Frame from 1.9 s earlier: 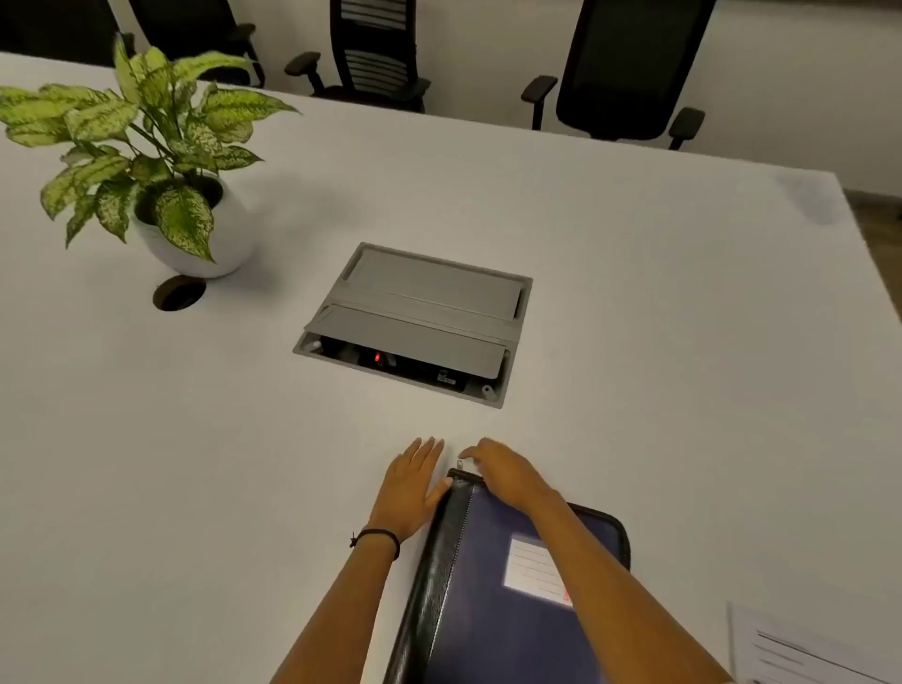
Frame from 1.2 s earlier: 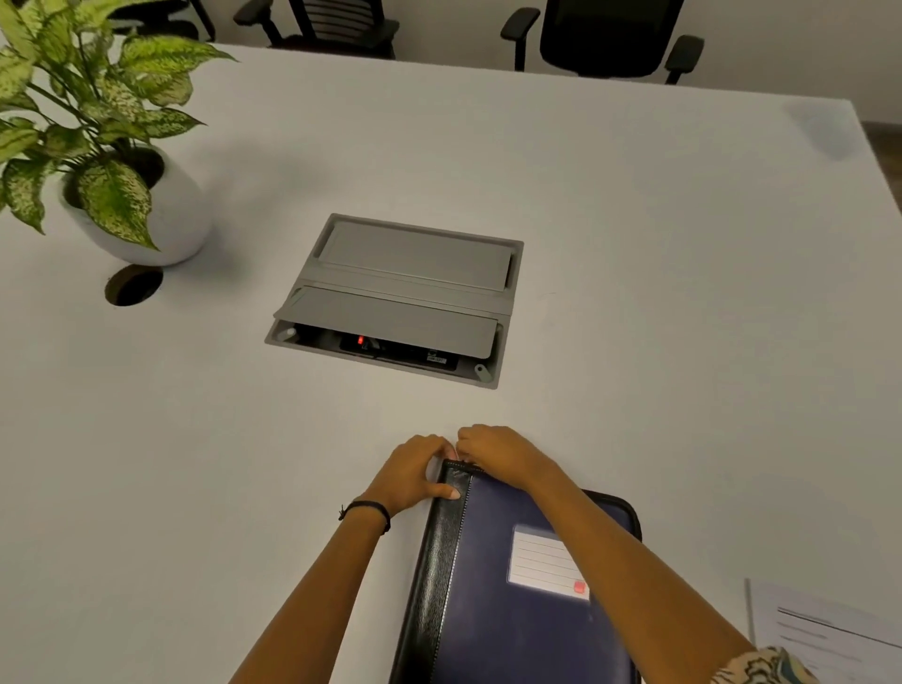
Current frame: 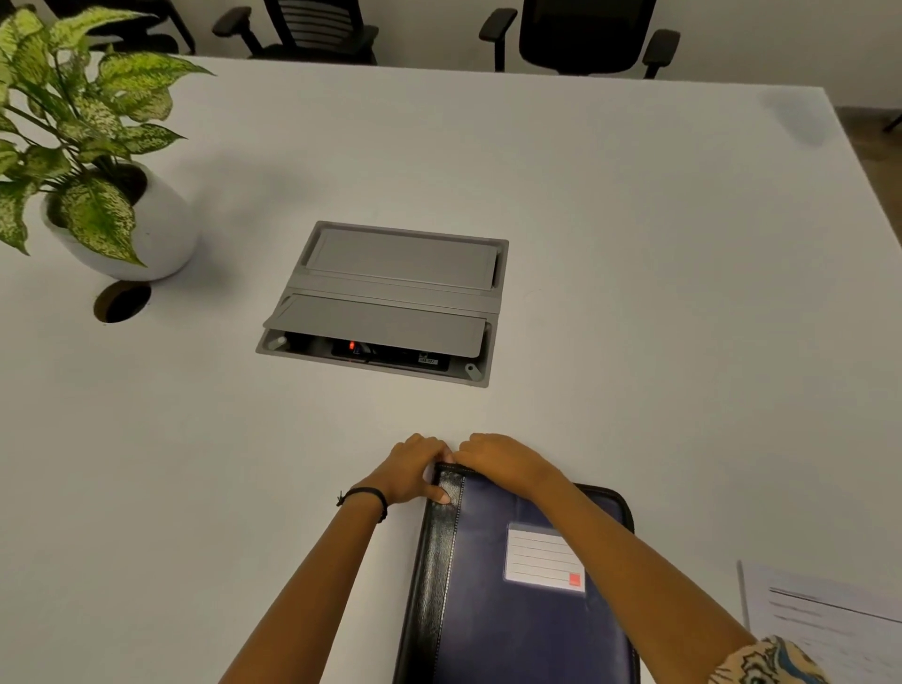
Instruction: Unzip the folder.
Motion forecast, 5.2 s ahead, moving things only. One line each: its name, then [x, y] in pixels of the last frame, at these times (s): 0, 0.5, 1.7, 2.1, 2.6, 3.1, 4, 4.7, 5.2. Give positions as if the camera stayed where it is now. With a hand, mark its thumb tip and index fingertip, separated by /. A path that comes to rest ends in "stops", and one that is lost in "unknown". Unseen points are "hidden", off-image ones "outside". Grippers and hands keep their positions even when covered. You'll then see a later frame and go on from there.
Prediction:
navy zip folder with black trim: [520, 599] [517, 603] [525, 609] [526, 609] [524, 608] [524, 618] [534, 614] [534, 657] [527, 657]
left hand: [450, 497]/[447, 463] [447, 499]/[444, 468] [560, 507]/[552, 481] [552, 506]/[547, 482] [553, 505]/[544, 480] [619, 524]/[606, 511] [622, 488]/[611, 480] [628, 609]/[633, 583] [630, 607]/[635, 593]
right hand: [464, 463]/[464, 462] [491, 461]/[483, 466] [575, 488]/[559, 472] [580, 478]/[573, 478] [646, 502]/[623, 487] [641, 532]/[640, 531] [656, 677]/[646, 653] outside/[664, 676] outside

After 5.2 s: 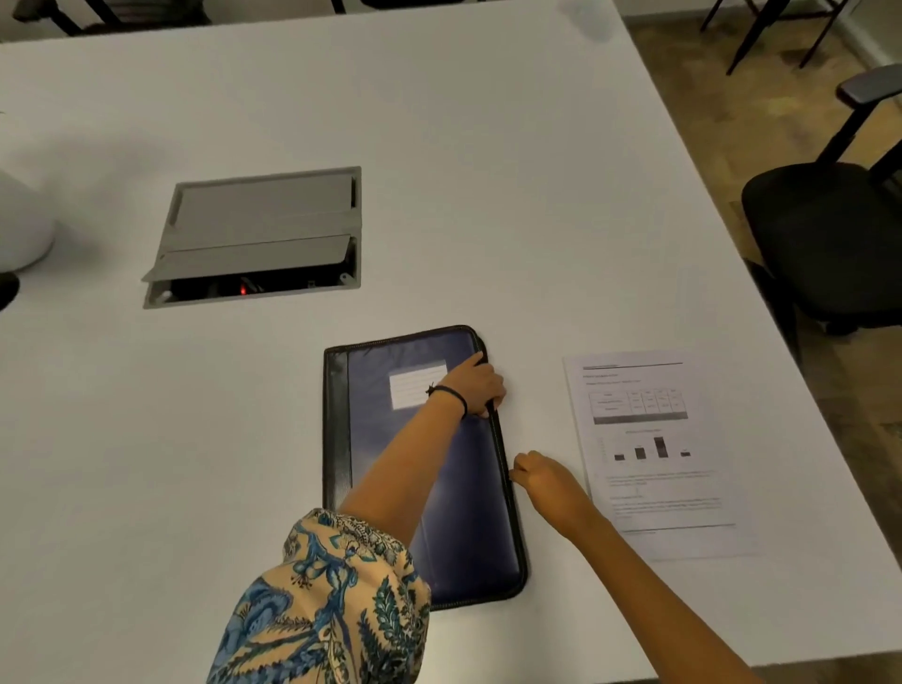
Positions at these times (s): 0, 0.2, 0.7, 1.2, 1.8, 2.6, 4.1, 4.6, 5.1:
navy zip folder with black trim: [420, 463] [421, 463] [420, 467] [417, 466] [421, 470] [418, 472] [409, 480] stops
left hand: [487, 405]/[492, 398] [489, 408]/[492, 402] [496, 491]/[514, 465] [487, 494]/[512, 470] [491, 540]/[518, 510] [483, 545]/[520, 519] [468, 614]/[462, 638] [470, 613]/[478, 635] [428, 620]/[423, 643]
right hand: [525, 475]/[516, 477] [540, 536]/[528, 518] [520, 495]/[520, 481] [526, 519]/[523, 515] [536, 621]/[536, 612] outside/[519, 671] [510, 562]/[511, 548] [495, 563]/[512, 566] [507, 554]/[517, 571]

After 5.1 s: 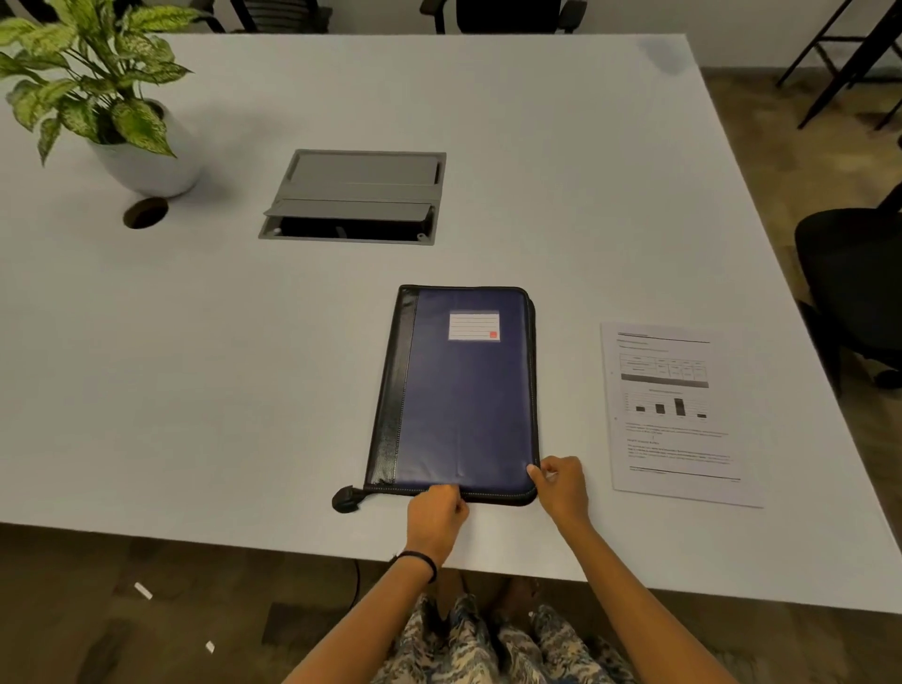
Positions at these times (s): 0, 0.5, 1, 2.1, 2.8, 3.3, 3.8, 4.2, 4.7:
left hand: [456, 499]/[451, 512] [393, 497]/[388, 510] [378, 496]/[371, 513] [379, 507]/[373, 517] [378, 545]/[373, 533] [376, 538]/[370, 532] [390, 511]/[388, 519] [396, 501]/[395, 518] [377, 557]/[370, 538]
right hand: [529, 466]/[537, 480] [531, 467]/[540, 479] [533, 465]/[541, 473] [530, 467]/[534, 479] [528, 468]/[534, 482] [530, 468]/[535, 483] [528, 470]/[536, 484] [519, 462]/[525, 481] [547, 446]/[555, 469]

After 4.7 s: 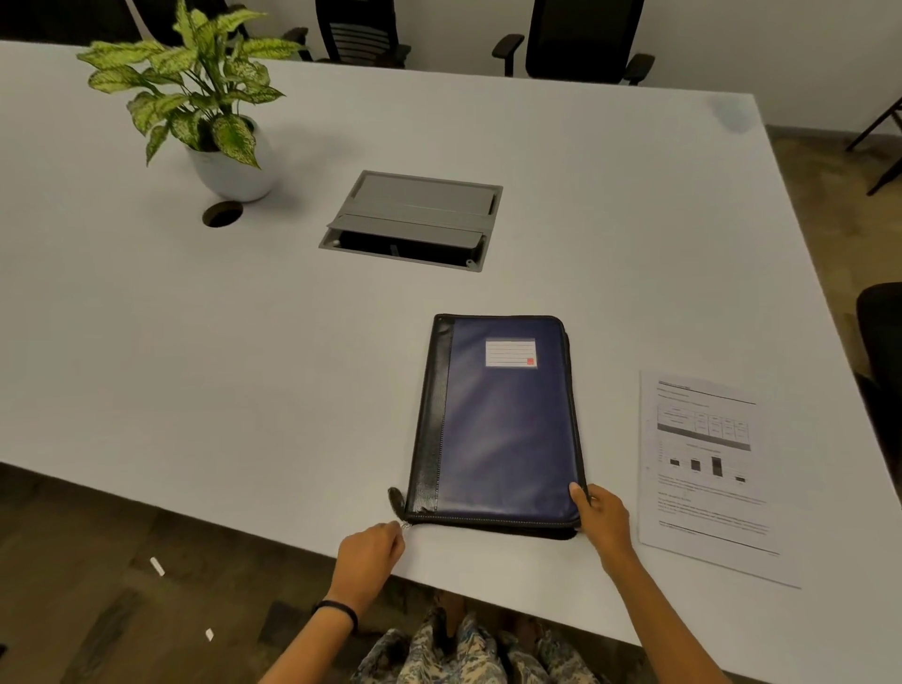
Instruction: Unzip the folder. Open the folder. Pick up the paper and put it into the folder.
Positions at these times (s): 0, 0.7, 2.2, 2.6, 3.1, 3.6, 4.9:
navy zip folder with black trim: [495, 420] [495, 408] [437, 416] [459, 425] [470, 430] [476, 417] [476, 417]
left hand: [390, 570]/[388, 549] [401, 455]/[405, 459] [321, 376]/[320, 350] [326, 406]/[316, 388] [366, 409]/[351, 381] [623, 430]/[643, 394] [678, 455]/[670, 431]
right hand: [573, 485]/[580, 511] [552, 449]/[554, 464] [587, 515]/[578, 477] [611, 548]/[605, 499] [619, 535]/[613, 496] [734, 527]/[764, 504] [753, 557]/[763, 529]

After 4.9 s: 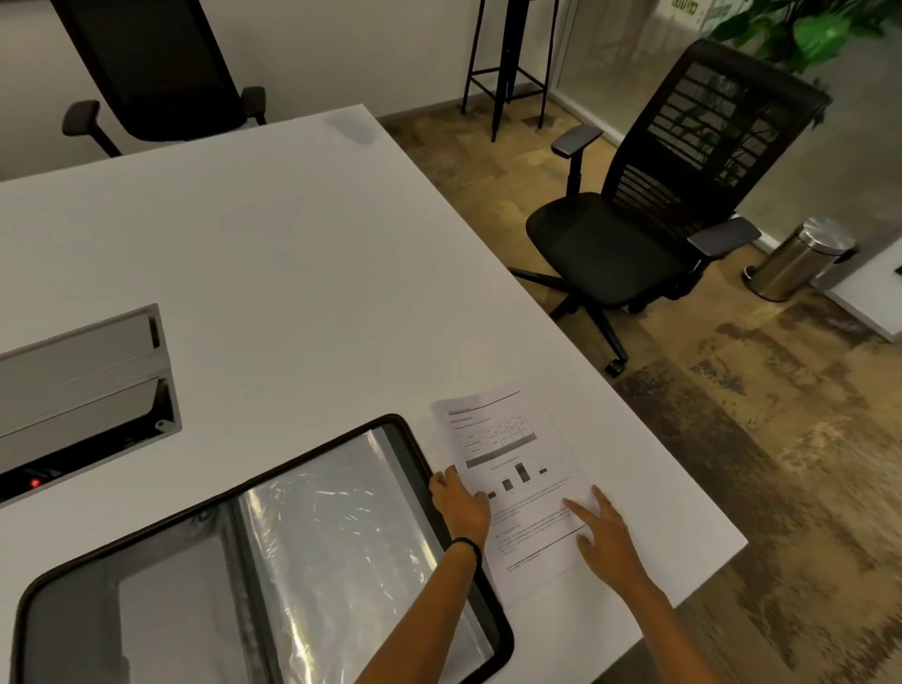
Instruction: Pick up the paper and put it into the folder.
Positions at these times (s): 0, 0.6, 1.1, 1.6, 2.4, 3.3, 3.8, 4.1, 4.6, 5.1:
navy zip folder with black trim: [275, 606] [275, 606] [275, 606] [275, 606] [275, 606] [275, 606] [267, 624] [259, 621] [260, 616] [267, 617]
printed paper with table and bar chart: [517, 482] [524, 468] [579, 442] [524, 453] [403, 448] [408, 359] [324, 328] [287, 330] [285, 381] [301, 383]
left hand: [480, 493]/[462, 471] [483, 467]/[485, 439] [502, 438]/[509, 415] [443, 447]/[452, 419] [284, 530]/[273, 498] [304, 531]/[280, 475] [313, 506]/[306, 480] [301, 475]/[308, 470] [294, 478]/[302, 472] [253, 488]/[248, 491]
right hand: [576, 533]/[568, 500] [581, 494]/[607, 458] [616, 451]/[628, 433] [571, 464]/[571, 456] [446, 450]/[445, 432] [437, 377]/[441, 366] [353, 348]/[352, 337] [317, 360]/[315, 347] [312, 390]/[312, 383] [325, 377]/[329, 370]

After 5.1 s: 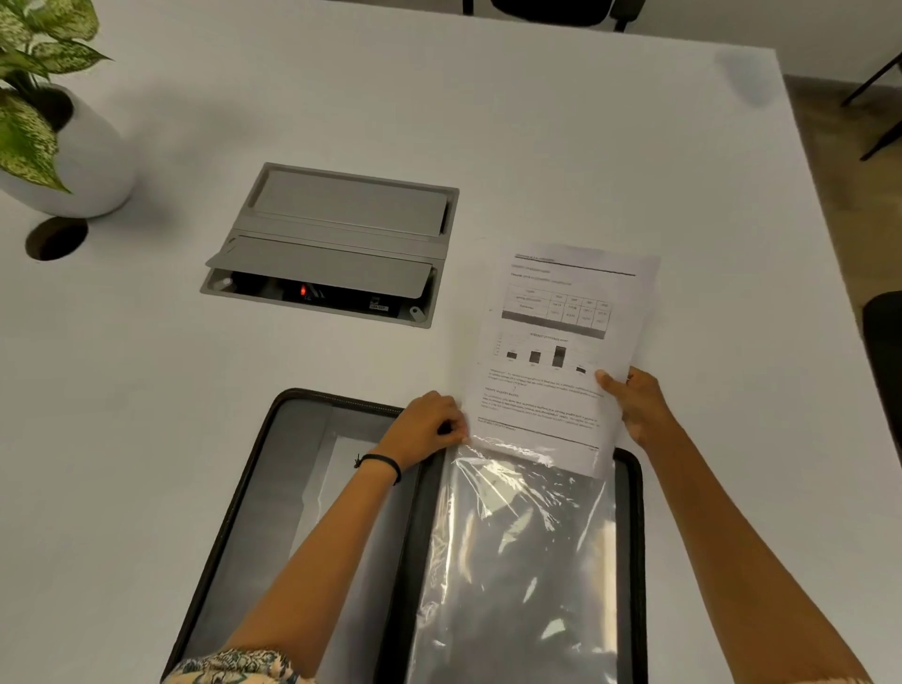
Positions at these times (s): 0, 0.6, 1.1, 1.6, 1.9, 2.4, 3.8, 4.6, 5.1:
printed paper with table and bar chart: [555, 358] [537, 393] [533, 425] [525, 458] [526, 472] [525, 498] [517, 542] [506, 580] [504, 591]
left hand: [469, 436]/[461, 435] [468, 409]/[463, 393] [461, 403]/[460, 383] [468, 383]/[464, 374] [474, 391]/[469, 385] [473, 399]/[471, 388] [451, 411]/[471, 411] [468, 427]/[464, 431] [455, 446]/[472, 426]
right hand: [594, 375]/[594, 365] [579, 405]/[576, 394] [580, 426]/[577, 416] [581, 448]/[575, 435] [587, 440]/[583, 430] [587, 439]/[585, 429] [604, 450]/[588, 426] [599, 462]/[573, 461] [597, 467]/[572, 461]

